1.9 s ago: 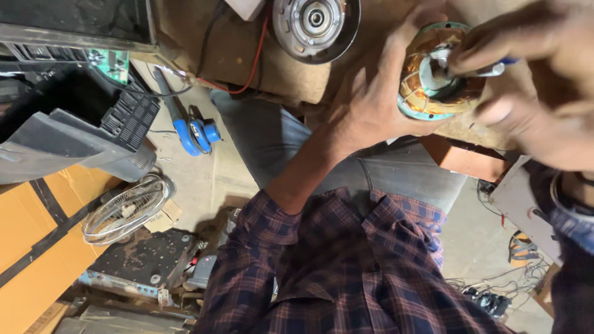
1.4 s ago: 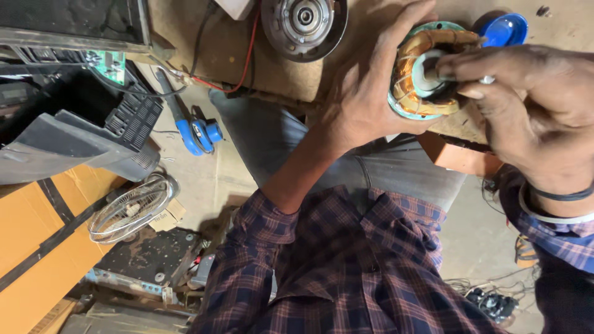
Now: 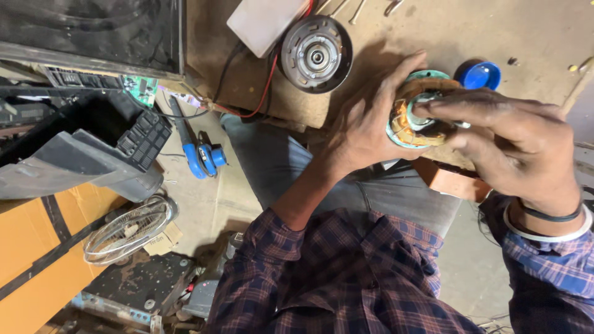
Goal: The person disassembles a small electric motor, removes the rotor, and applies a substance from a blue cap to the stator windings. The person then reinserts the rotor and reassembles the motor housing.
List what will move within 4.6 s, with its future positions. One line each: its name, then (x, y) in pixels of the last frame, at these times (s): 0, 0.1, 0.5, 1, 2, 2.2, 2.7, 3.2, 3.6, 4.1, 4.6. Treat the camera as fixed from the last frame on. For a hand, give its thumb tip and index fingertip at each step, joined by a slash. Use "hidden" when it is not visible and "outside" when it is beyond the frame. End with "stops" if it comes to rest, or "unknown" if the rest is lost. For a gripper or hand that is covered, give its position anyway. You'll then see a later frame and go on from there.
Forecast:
motor stator with copper windings in teal housing: (422, 109) (422, 109) (420, 106) (431, 100) (421, 103) (421, 101) (416, 96) (415, 97) (416, 98) (414, 94) (407, 88)
green rotor with steel shaft: (421, 111) (424, 113) (423, 111) (416, 117) (421, 116) (420, 114) (423, 109) (424, 107) (423, 106) (535, 38) outside
left hand: (432, 143)/(414, 56) (429, 145)/(415, 56) (433, 140)/(415, 54) (441, 135)/(424, 52) (437, 138)/(418, 56) (435, 135)/(419, 55) (431, 133)/(413, 49) (428, 136)/(414, 50) (429, 135)/(413, 50) (430, 128)/(402, 48) (425, 118)/(387, 43)
right hand: (443, 142)/(448, 110) (450, 129)/(449, 111) (445, 129)/(460, 100) (460, 122)/(472, 87) (440, 110)/(448, 84) (456, 103)/(446, 86) (441, 106)/(456, 83) (426, 110)/(455, 84) (432, 96)/(460, 93) (593, 31)/(561, 43) outside/(564, 5)

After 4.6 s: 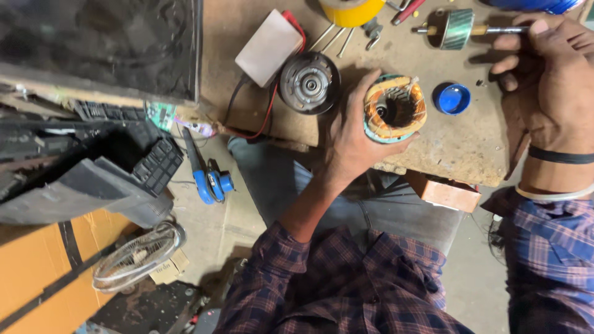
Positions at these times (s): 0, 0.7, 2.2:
motor stator with copper windings in teal housing: (394, 109) (368, 113) hidden
green rotor with steel shaft: (457, 30) (448, 21) hidden
left hand: (413, 135)/(372, 72) (404, 134)/(348, 49) outside
right hand: (546, 23)/(525, 36) (510, 287)/(499, 284) (369, 321)/(365, 303)

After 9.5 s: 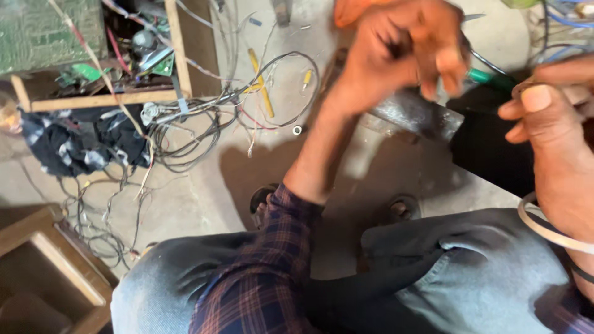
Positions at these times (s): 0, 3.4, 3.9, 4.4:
right hand: (525, 95)/(526, 83) (456, 167)/(460, 148) (464, 164)/(464, 140) (528, 99)/(553, 78)

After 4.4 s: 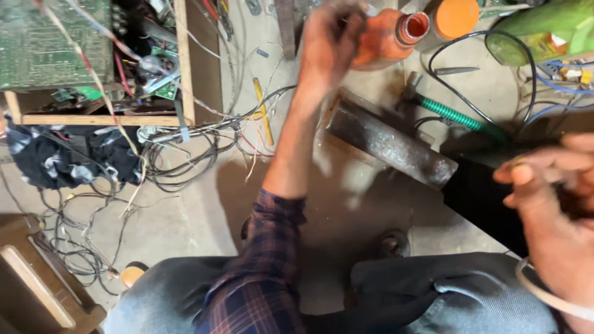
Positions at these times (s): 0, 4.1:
right hand: (522, 165)/(545, 147) (527, 163)/(564, 129)

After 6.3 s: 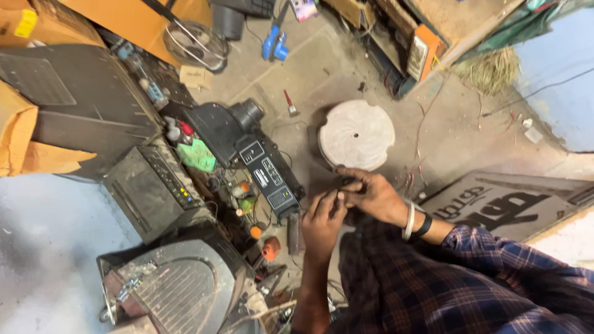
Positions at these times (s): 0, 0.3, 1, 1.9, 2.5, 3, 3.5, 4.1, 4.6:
left hand: (341, 199)/(335, 193) (363, 170)/(359, 160) (445, 52)/(445, 32) (372, 72)/(377, 65) (386, 75)/(395, 67) (385, 85)/(399, 72) (379, 57)/(383, 47) (402, 36)/(407, 28) (394, 29)/(397, 29)
right hand: (342, 196)/(337, 171) (365, 168)/(362, 143) (441, 58)/(444, 35) (416, 60)/(431, 53) (424, 47)/(435, 36) (441, 21)/(457, 1) (447, 16)/outside (410, 39)/(426, 28) (428, 38)/(436, 31)

